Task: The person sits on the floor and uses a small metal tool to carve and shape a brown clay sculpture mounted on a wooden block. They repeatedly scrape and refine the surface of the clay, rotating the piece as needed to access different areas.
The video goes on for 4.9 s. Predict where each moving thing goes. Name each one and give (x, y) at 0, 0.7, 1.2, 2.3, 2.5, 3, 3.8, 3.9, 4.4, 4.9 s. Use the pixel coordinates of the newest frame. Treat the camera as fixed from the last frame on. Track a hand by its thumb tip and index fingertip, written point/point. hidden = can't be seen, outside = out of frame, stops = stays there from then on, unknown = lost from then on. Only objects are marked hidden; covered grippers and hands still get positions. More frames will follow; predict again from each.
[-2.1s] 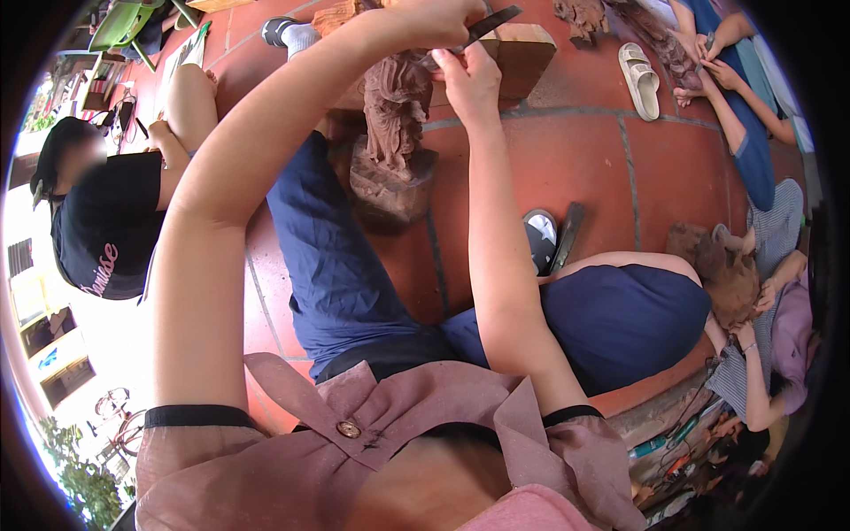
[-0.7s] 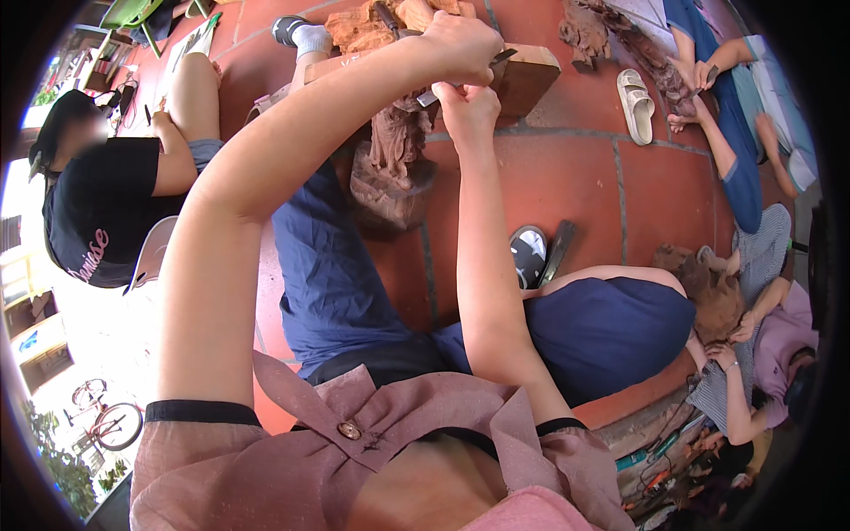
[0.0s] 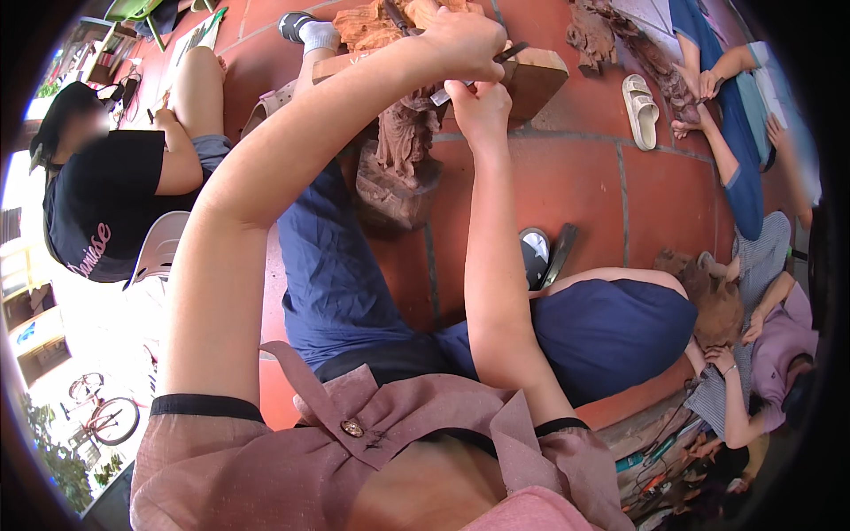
flat metal carving blade: (478, 72) (466, 69) (450, 64) (476, 65) (518, 79) (465, 67) (459, 57) (465, 54) (463, 69) (481, 74)
left hand: (485, 75)/(479, 60) (477, 63)/(461, 52) (413, 29)/(408, 35) (433, 37)/(438, 37) (430, 36)/(437, 36) (422, 36)/(423, 38) (426, 40)/(428, 44) (430, 37)/(431, 40) (430, 34)/(429, 40) (420, 30)/(419, 36)
right hand: (442, 76)/(452, 79) (438, 75)/(449, 74) (425, 78)/(430, 78) (455, 75)/(460, 88) (483, 74)/(482, 83) (436, 82)/(445, 94) (437, 81)/(443, 82) (439, 79)/(447, 83) (442, 82)/(447, 85) (438, 83)/(443, 90)

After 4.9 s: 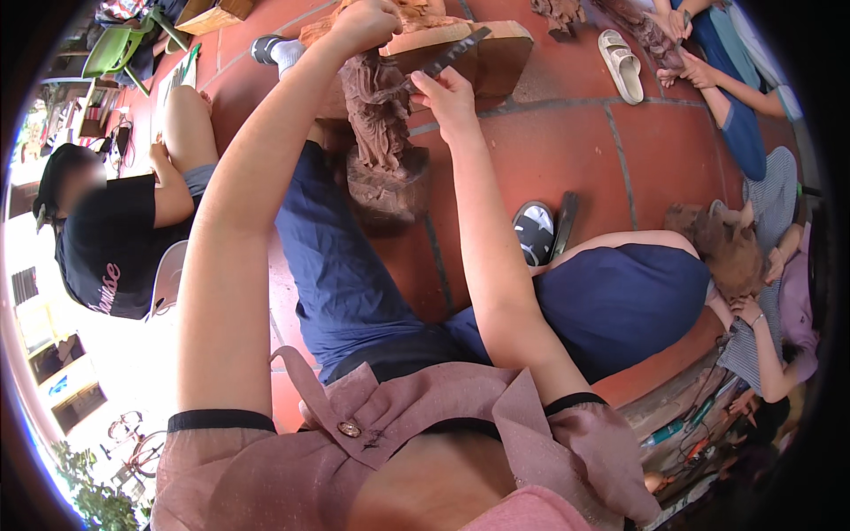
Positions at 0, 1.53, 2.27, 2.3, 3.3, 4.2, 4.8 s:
dark brown carved figure sculpture: (381, 127) (382, 130) (382, 130) (382, 130) (381, 128) (391, 142) (382, 170)
flat metal carving blade: (448, 58) (453, 82) (390, 108) (391, 107) (509, 115) (486, 150) (482, 142)
left hand: (385, 29)/(386, 35) (385, 236)/(385, 219) (374, 276)/(376, 260) (375, 271)/(377, 254) (347, 44)/(339, 16) (391, 55)/(383, 42) (361, 143)/(373, 109)
right hand: (407, 76)/(414, 82) (411, 72)/(412, 73) (345, 109)/(355, 97) (349, 106)/(357, 96) (497, 105)/(503, 98) (483, 136)/(470, 142) (484, 130)/(472, 127)

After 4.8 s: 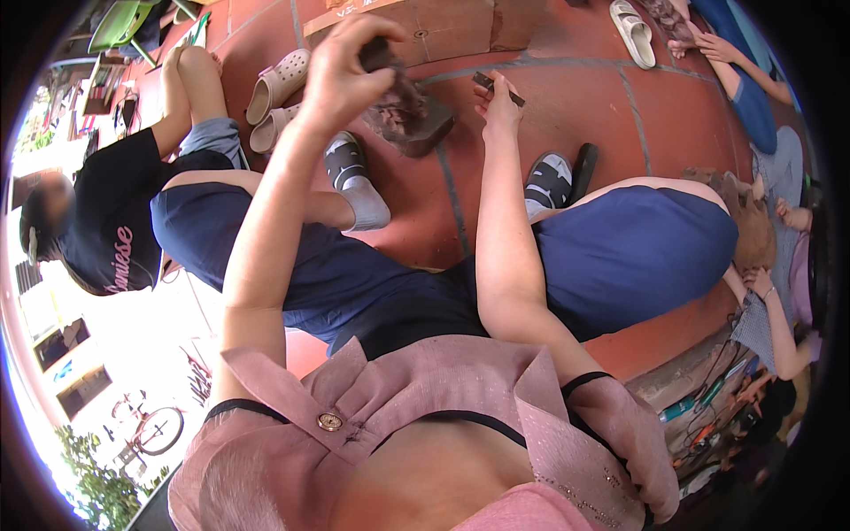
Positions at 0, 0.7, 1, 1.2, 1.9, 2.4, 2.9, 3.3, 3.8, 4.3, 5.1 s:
dark brown carved figure sculpture: (400, 102) (387, 89) stops
flat metal carving blade: (498, 89) (497, 94) (469, 118) (489, 113) (480, 113) (492, 106) (464, 116) (459, 117) (475, 111) (485, 110) (467, 115)
left hand: (382, 64)/(396, 32) (457, 189)/(442, 146) (473, 177)/(451, 129) (485, 172)/(470, 131) (483, 164)/(465, 112) (492, 159)/(473, 106) (476, 165)/(456, 116) (465, 164)/(450, 117) (470, 158)/(461, 113) (479, 159)/(477, 112) (462, 162)/(452, 116)
right hand: (499, 77)/(487, 75) (487, 86)/(484, 87) (460, 114)/(458, 109) (481, 109)/(479, 105) (473, 108)/(473, 105) (481, 102)/(481, 101) (463, 109)/(463, 107) (456, 111)/(456, 109) (466, 105)/(466, 104) (481, 102)/(481, 104) (457, 110)/(455, 113)

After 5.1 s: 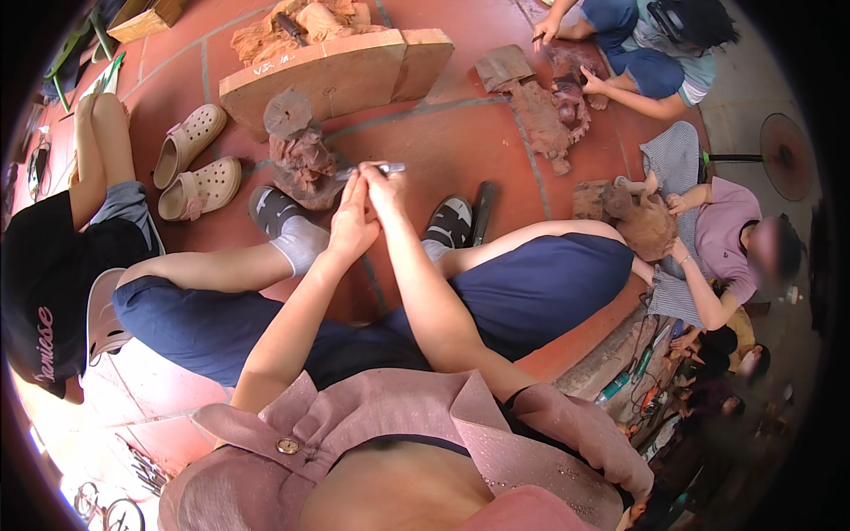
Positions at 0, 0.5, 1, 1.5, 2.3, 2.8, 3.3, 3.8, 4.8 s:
left hand: (370, 217)/(357, 173) (374, 219)/(355, 177) (380, 222)/(357, 181) (385, 215)/(369, 172) (385, 223)/(369, 176) (375, 230)/(353, 184) (381, 226)/(353, 184) (388, 217)/(368, 174) (390, 221)/(367, 176)
right hand: (361, 166)/(359, 169) (359, 171)/(356, 168) (361, 172)/(359, 167) (374, 165)/(373, 158) (373, 168)/(372, 162) (357, 178)/(356, 172) (358, 176)/(357, 172) (372, 170)/(372, 164) (370, 171)/(370, 167)

